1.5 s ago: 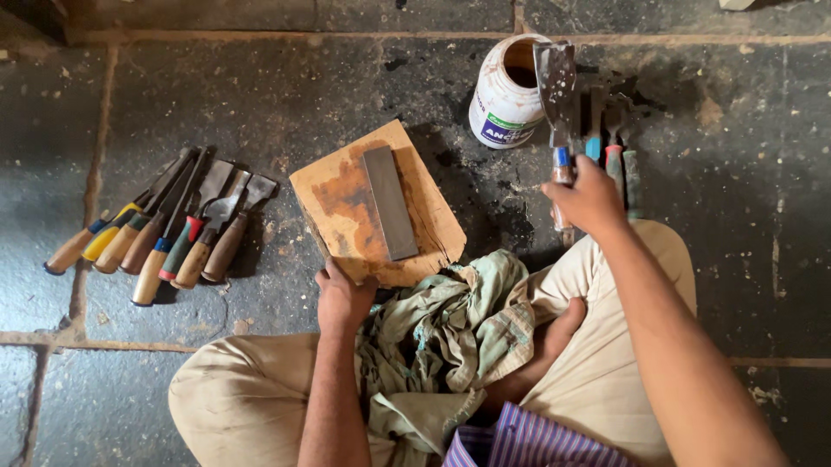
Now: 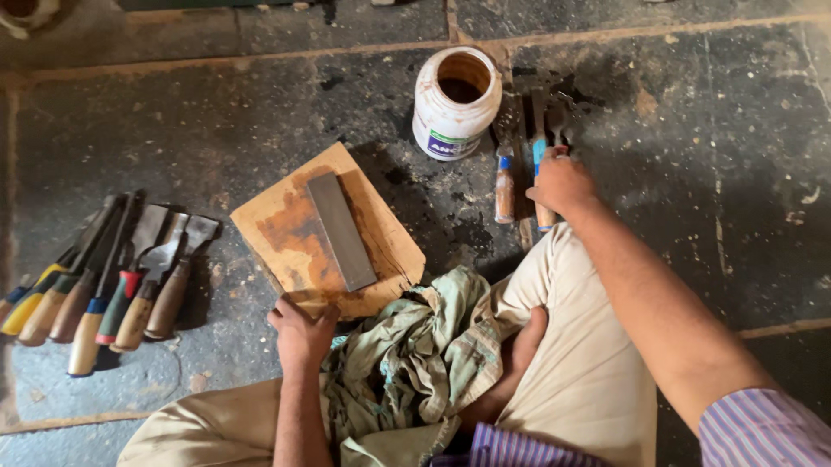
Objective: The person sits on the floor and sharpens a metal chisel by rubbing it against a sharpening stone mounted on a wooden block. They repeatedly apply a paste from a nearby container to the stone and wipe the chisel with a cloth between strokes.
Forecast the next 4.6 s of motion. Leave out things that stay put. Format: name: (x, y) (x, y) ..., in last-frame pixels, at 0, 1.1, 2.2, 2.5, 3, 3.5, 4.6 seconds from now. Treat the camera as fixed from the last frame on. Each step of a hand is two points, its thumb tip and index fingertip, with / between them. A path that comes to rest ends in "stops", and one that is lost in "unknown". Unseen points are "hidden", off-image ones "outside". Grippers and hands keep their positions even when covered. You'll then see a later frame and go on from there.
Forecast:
chisel with red and green handle: (558, 143) (540, 117) (462, 101) (466, 96) (459, 109) (452, 126) (436, 64)
chisel with grey-green handle: hidden (566, 107) (447, 87) (449, 49) (450, 40) hidden (495, 27)
left hand: (333, 307)/(288, 302) (333, 309)/(284, 305) (467, 175)/(435, 125) (473, 114)/(461, 94) (467, 120)/(445, 121) (462, 123)/(450, 121) (458, 56)/(445, 57)
right hand: (534, 188)/(560, 147) (568, 171)/(591, 128) (451, 79)/(473, 76) (448, 60)/(443, 25) (443, 61)/(462, 36) (477, 66)/(480, 59) outside

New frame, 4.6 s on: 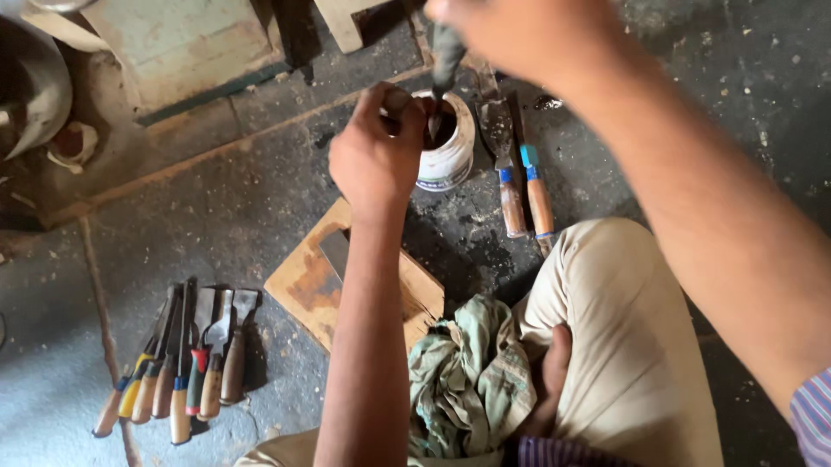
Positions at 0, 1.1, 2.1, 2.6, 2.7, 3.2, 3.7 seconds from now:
wide chisel with wooden handle and blue collar: (504, 169) hidden (538, 170) (561, 187) (557, 195) (490, 92) (468, 66)
chisel with red and green handle: (393, 119) (510, 188) (588, 140) stops
chisel with grey-green handle: (444, 67) (557, 177) (613, 142) stops
crumpled pale green cloth: (467, 376) (467, 376) (467, 376) (467, 376) (467, 376) (436, 378) (452, 366)
left hand: (415, 105)/(404, 106) (542, 240)/(524, 237) (546, 187)/(519, 191) (569, 250)/(549, 243) (573, 255)/(547, 233) (505, 380)/(495, 354) (496, 361)/(491, 341)
right hand: (440, 10)/(461, 12) (573, 227)/(584, 219) (617, 165)/(645, 135) (580, 164)/(568, 173) (541, 213)/(531, 204) (545, 84)/(551, 59) (530, 45)/(535, 5)

